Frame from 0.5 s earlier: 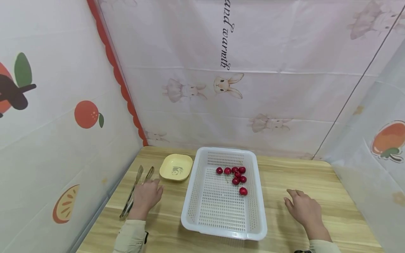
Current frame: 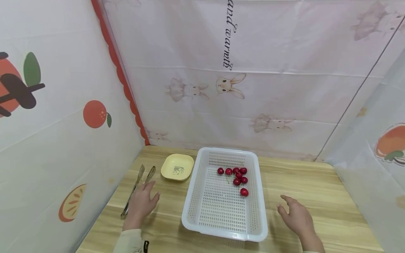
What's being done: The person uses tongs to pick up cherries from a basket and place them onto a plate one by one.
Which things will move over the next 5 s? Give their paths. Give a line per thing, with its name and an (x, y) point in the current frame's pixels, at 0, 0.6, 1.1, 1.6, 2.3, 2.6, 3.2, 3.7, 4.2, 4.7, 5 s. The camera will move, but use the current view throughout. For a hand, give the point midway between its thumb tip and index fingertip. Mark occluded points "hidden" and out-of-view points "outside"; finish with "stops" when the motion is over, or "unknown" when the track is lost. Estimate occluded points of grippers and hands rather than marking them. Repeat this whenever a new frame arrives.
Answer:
left hand: (154, 187) (144, 191) (135, 193) (129, 195) (128, 201) (128, 202) (125, 200) (125, 194) (125, 193) (124, 190) (126, 187)
right hand: (276, 201) (268, 202) (259, 203) (258, 206) stops

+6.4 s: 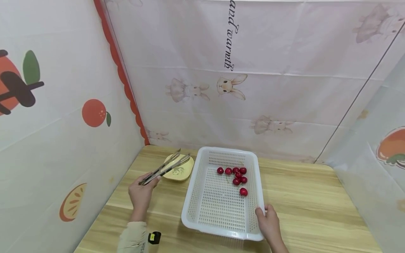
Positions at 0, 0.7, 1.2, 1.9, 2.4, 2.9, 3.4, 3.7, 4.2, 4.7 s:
metal tongs: (163, 169) (178, 166) (189, 163) (199, 162) (204, 163) (209, 163) (213, 163) (214, 162) (214, 162) (204, 160)
left hand: (153, 174) (167, 171) (178, 166) (189, 162) (196, 162) (202, 164) (207, 162) (208, 162) (207, 163) (200, 162)

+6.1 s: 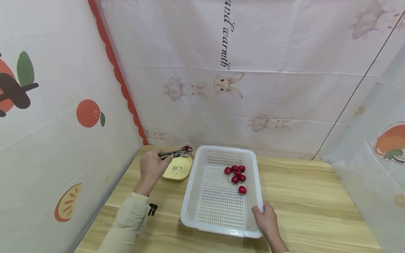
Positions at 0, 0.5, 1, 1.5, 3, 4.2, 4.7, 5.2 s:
metal tongs: (173, 154) (166, 156) (163, 159) (163, 159) (171, 153) (197, 159) (205, 164) (212, 164)
red cherry: (189, 150) (179, 153) (175, 158) (174, 160) stops
left hand: (167, 155) (160, 158) (158, 160) (158, 160) (164, 155) (191, 159) (200, 164) (204, 163)

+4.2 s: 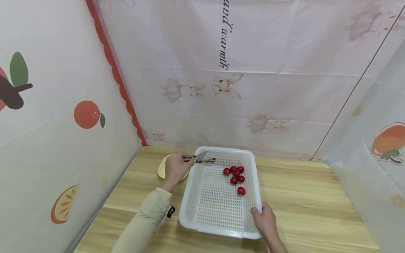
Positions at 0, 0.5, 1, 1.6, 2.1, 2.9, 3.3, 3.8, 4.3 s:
metal tongs: (196, 159) (204, 164) (210, 164) (214, 165) (215, 165) (215, 162) (211, 164) (205, 164) (198, 164)
red cherry: (226, 171) (226, 171) (226, 171) (226, 171) (226, 170) (225, 167) (224, 168) (220, 164) (214, 162)
left hand: (190, 158) (198, 164) (203, 163) (207, 164) (208, 164) (207, 162) (204, 165) (198, 163) (190, 165)

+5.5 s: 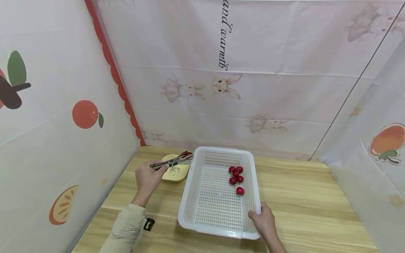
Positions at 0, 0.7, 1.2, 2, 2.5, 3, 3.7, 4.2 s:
metal tongs: (170, 162) (163, 163) (163, 164) (165, 164) (167, 160) (170, 160) (184, 157) (193, 159)
red cherry: (188, 157) (178, 159) (177, 161) stops
left hand: (163, 164) (156, 165) (155, 166) (158, 166) (159, 162) (164, 162) (175, 160) (184, 160)

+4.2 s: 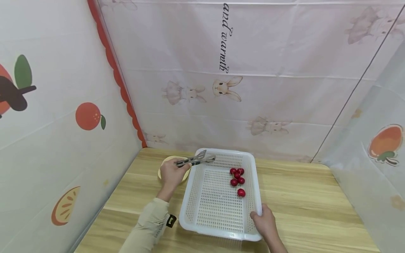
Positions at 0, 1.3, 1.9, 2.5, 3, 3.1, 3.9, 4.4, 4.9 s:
metal tongs: (194, 161) (216, 171) (222, 176) (223, 177) (224, 172) (224, 172) (210, 171) (197, 166) (187, 165)
red cherry: (234, 182) (234, 182) (234, 182) (233, 183) (234, 177) (234, 178) (224, 173) (214, 166) (204, 163)
left hand: (185, 162) (207, 170) (215, 176) (217, 177) (216, 172) (216, 171) (202, 171) (189, 167) (179, 166)

